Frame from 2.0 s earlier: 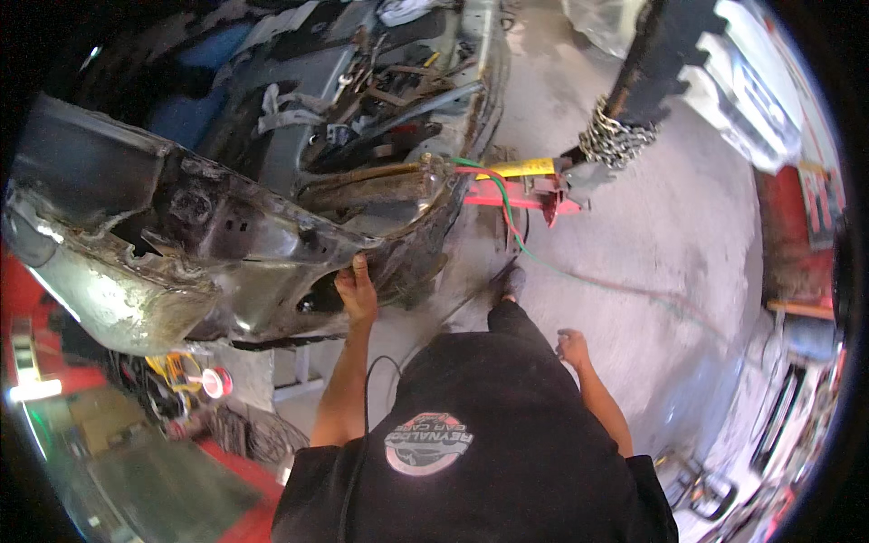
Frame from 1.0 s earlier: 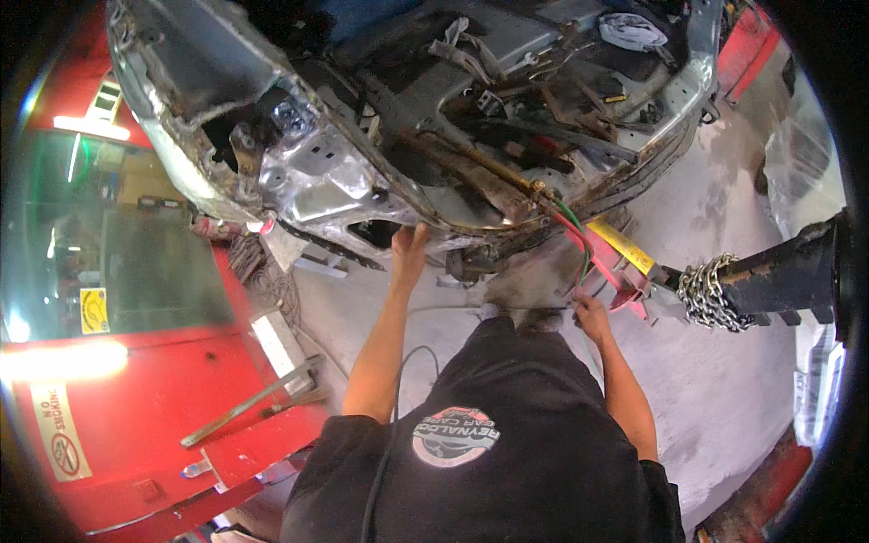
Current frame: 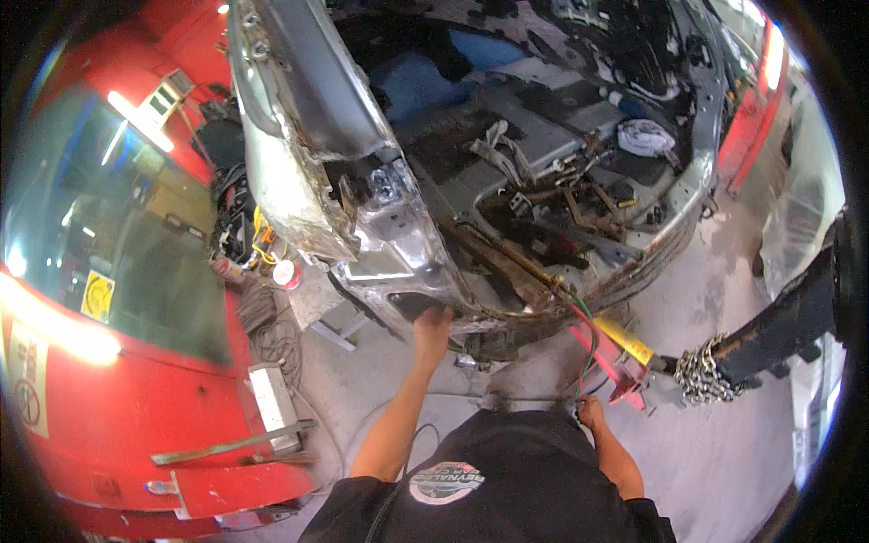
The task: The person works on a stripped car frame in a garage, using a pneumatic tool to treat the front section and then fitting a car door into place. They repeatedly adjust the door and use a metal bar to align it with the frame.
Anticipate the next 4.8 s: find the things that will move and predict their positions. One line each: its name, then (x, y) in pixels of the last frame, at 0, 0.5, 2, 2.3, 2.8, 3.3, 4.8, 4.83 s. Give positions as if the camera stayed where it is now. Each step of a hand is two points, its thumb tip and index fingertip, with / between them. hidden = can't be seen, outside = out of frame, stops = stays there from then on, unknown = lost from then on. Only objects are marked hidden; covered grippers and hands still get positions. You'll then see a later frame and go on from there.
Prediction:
left hand: (450, 311)/(447, 310) (459, 286)/(432, 264) (487, 371)/(478, 358) (484, 376)/(476, 371) (366, 262)/(300, 244) (353, 229)/(285, 220) (453, 273)/(421, 245) (453, 273)/(421, 246)
right hand: (580, 402)/(578, 397) (604, 402)/(602, 400) (610, 397)/(608, 397) (612, 396)/(609, 395) (607, 400)/(603, 398) (605, 400)/(601, 399) (619, 393)/(612, 391) (619, 391)/(612, 389)

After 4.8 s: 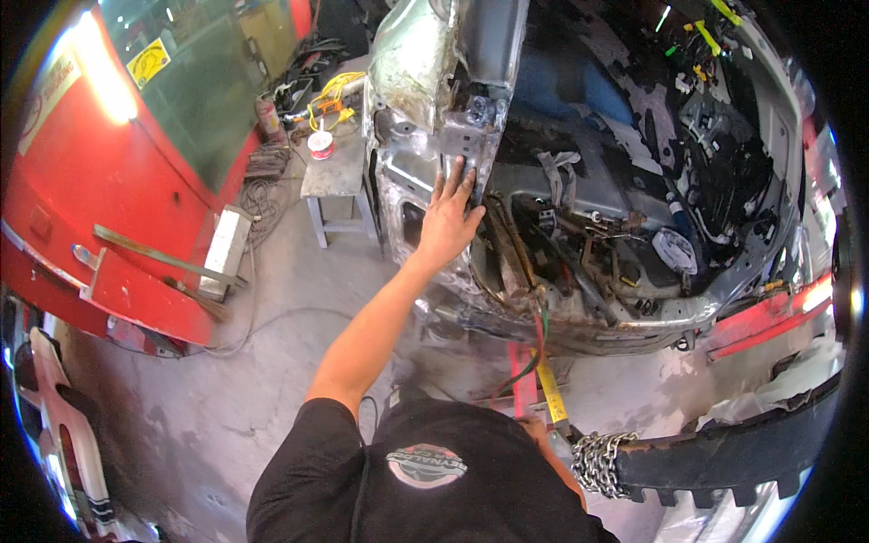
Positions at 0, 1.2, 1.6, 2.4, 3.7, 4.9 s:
brass gas torch with red and green hoses: (524, 269) (524, 269) (524, 269) (524, 269) (543, 284) (537, 287)
left hand: (478, 210)/(470, 173) (472, 144)/(474, 90) (468, 158)/(474, 120) (394, 437)/(392, 431) (444, 473)/(441, 470) (426, 404)/(421, 405)
right hand: (521, 423)/(516, 418) (519, 412)/(515, 408) (526, 370)/(527, 367) (551, 291)/(555, 279) (568, 288)/(574, 274) (567, 290)/(570, 280)

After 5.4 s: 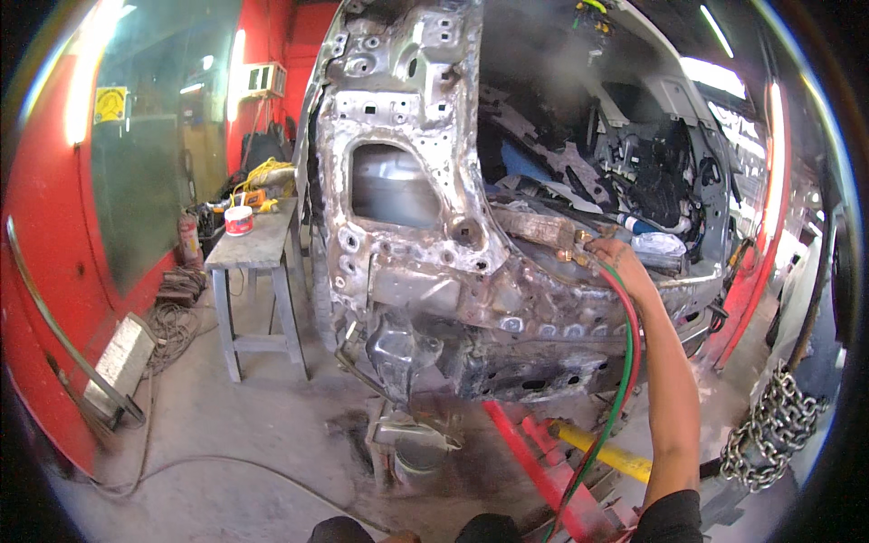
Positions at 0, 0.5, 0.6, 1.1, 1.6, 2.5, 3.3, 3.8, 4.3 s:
left hand: outside (408, 542)/(405, 542) (406, 542)/(404, 542) (402, 537)/(400, 537) (390, 525)/(389, 523) (326, 503)/(322, 498) stops

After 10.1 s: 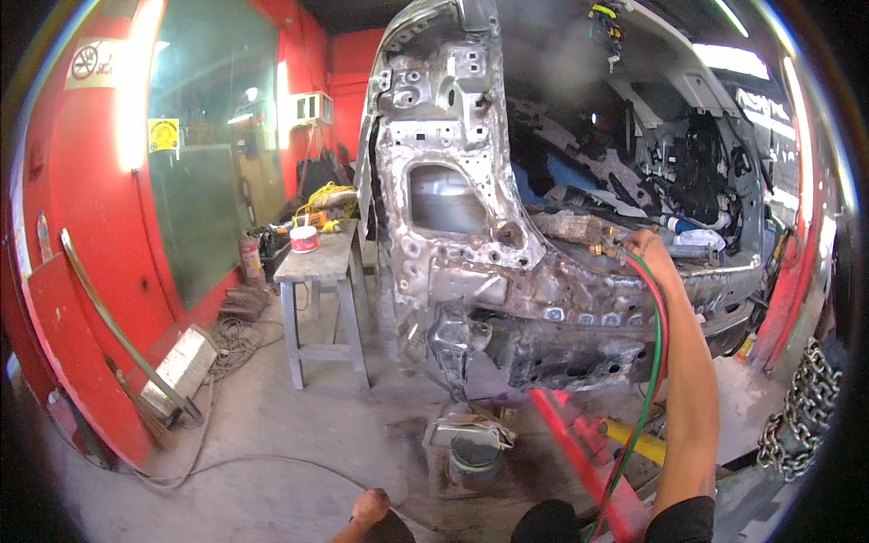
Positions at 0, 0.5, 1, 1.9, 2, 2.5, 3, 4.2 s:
brass gas torch with red and green hoses: (608, 244) (609, 244) (610, 243) (605, 244) (607, 244) (608, 246) (607, 243) (589, 229)
left hand: (386, 499)/(383, 497) (388, 499)/(386, 497) (387, 498)/(384, 496) (383, 499)/(382, 496) (384, 499)/(382, 496) (383, 498)/(379, 497) (382, 507)/(377, 506) outside

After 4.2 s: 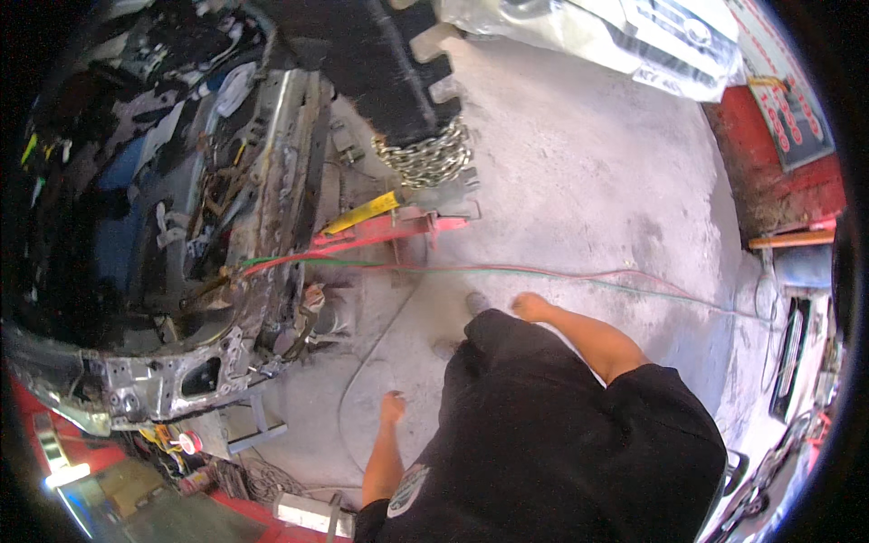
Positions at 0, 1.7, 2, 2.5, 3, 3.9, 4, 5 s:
left hand: (402, 399)/(401, 392) (486, 66)/(484, 70) (463, 43)/(462, 45) (382, 6)/(382, 10) (294, 38)/(282, 40) stops
right hand: (510, 312)/(512, 310) (432, 21)/(425, 26) outside outside outside outside stops

